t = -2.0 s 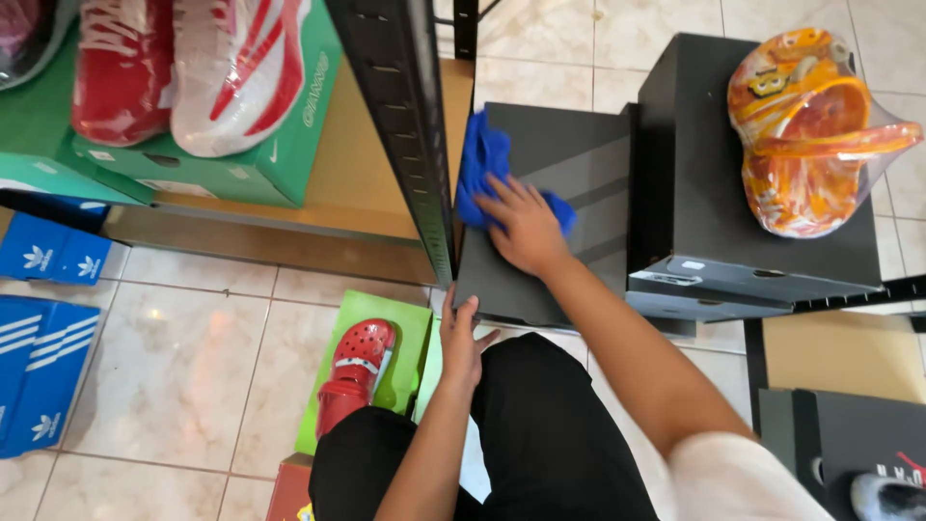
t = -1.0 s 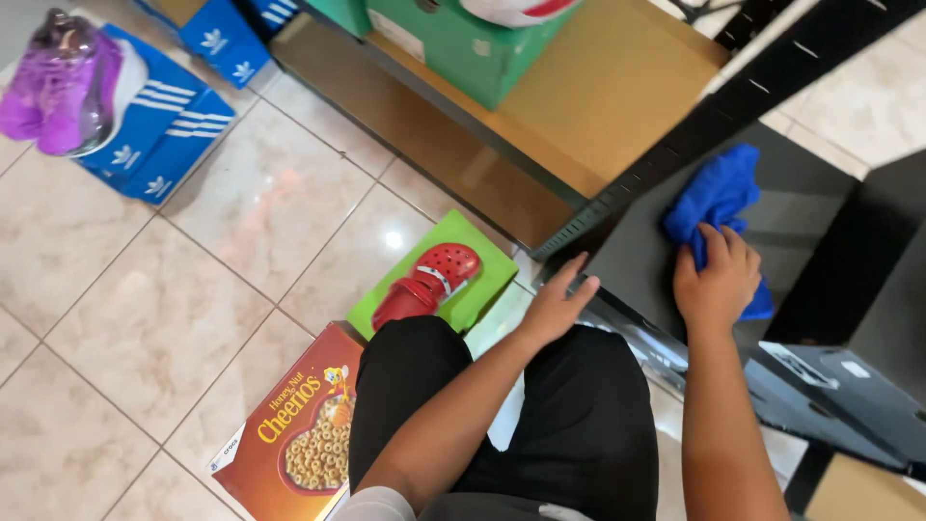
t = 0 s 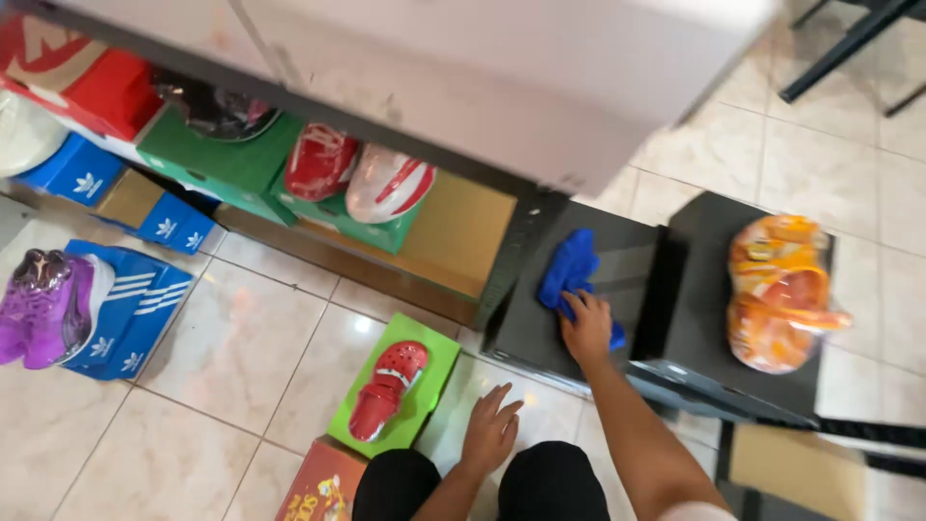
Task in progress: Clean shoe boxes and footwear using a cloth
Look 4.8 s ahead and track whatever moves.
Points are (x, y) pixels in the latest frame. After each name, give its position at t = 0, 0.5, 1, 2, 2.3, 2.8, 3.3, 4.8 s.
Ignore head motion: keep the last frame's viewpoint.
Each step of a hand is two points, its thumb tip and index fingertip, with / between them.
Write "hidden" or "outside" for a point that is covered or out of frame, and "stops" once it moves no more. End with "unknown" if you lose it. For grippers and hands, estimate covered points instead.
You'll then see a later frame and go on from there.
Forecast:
blue cloth: (576, 281) (589, 438) outside outside outside outside outside outside
orange Cheerios shoe box: (321, 489) (321, 489) (321, 489) (321, 489) (321, 489) (321, 489) (321, 489) (349, 512)
left hand: (517, 420)/(522, 404) (607, 496)/(566, 439) outside unknown
right hand: (563, 313)/(565, 292) outside/(615, 456) outside outside outside outside outside outside

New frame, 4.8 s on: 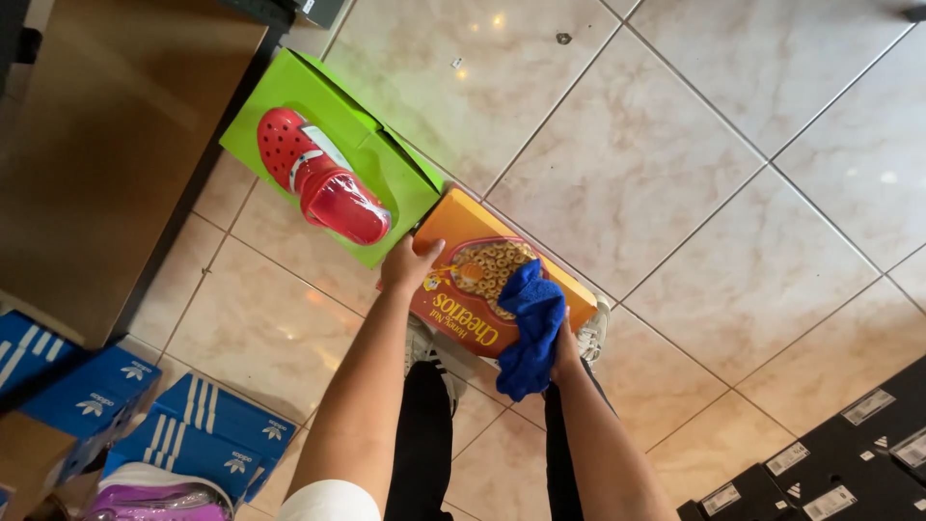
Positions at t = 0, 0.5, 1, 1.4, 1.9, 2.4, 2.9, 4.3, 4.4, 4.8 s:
blue cloth: (531, 327) (532, 323) (619, 496) hidden hidden hidden hidden hidden hidden hidden
orange Cheerios shoe box: (492, 282) (490, 285) (539, 360) hidden hidden hidden hidden hidden hidden hidden
left hand: (445, 244)/(420, 249) (442, 258)/(416, 246) (463, 305)/(419, 283) outside unknown
right hand: (562, 299)/(550, 312) (565, 307)/(558, 317) (594, 436)/(586, 385) unknown

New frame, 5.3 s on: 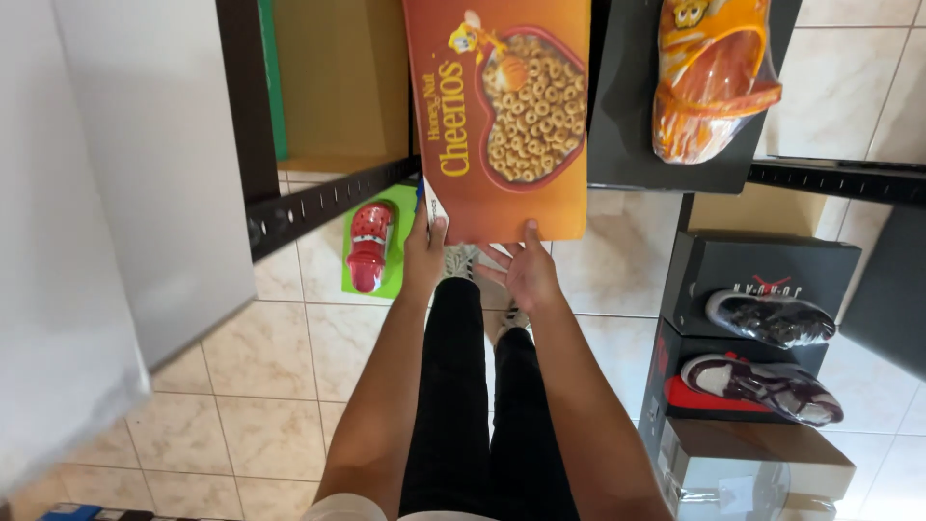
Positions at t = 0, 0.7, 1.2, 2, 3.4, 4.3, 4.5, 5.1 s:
blue cloth: (420, 190) (420, 190) (454, 260) (504, 361) (468, 121) (482, 41) (516, 16) (480, 16)
orange Cheerios shoe box: (501, 109) (502, 87) stops
left hand: (448, 215)/(430, 188) (422, 231)/(426, 225) (430, 213)/(426, 209) (484, 363)/(471, 351) (478, 142)/(491, 114) (503, 60)/(513, 24) (536, 35)/(553, 1) (512, 38)/outside
right hand: (539, 222)/(512, 220) (518, 272)/(511, 265) (515, 335)/(512, 326) (535, 356)/(531, 311) (583, 190)/(583, 171) (517, 210)/(518, 173) stops

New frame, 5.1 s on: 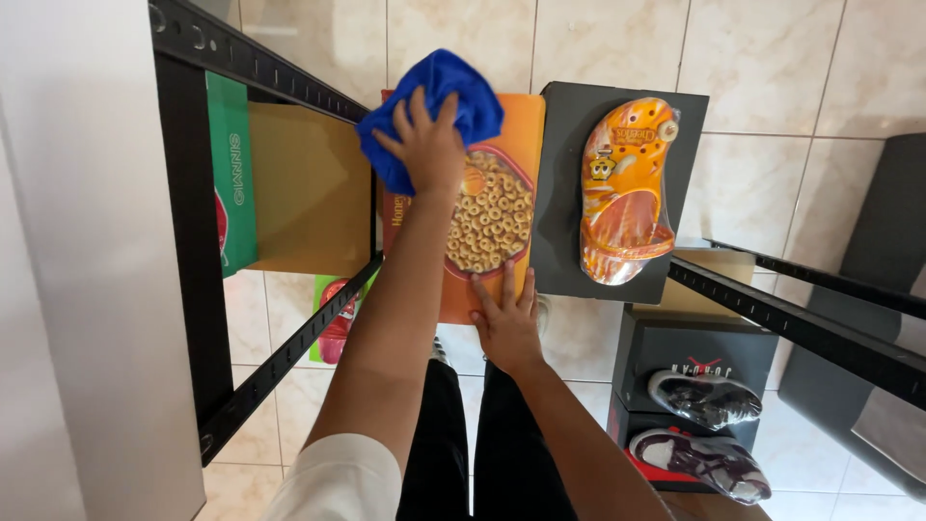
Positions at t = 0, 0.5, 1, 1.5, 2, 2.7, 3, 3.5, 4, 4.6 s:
blue cloth: (431, 116) (415, 277) (449, 254) (409, 221) (634, 227) (676, 241) (731, 203) (677, 198) (658, 228) (565, 173)
orange plastic-wrapped clog: (628, 191) (628, 191) (628, 191) (628, 191) (628, 191) (716, 166) (741, 194) (698, 190) (641, 205) (600, 247)
left hand: (463, 141)/(461, 100) (440, 290)/(448, 271) (416, 284)/(394, 238) (436, 299)/(411, 272) (489, 296)/(477, 266) (632, 240)/(579, 206) (637, 300)/(596, 226) (629, 248)/(563, 202) (561, 262)/(525, 206) (509, 246)/(494, 212)
right hand: (472, 313)/(473, 276) (469, 320)/(473, 283) (418, 294)/(425, 240) (408, 252)/(391, 232) (640, 253)/(653, 221) (684, 252)/(675, 248) (700, 237)/(688, 211) (637, 249)/(649, 222) (655, 249)/(689, 217) (576, 226)/(576, 192)

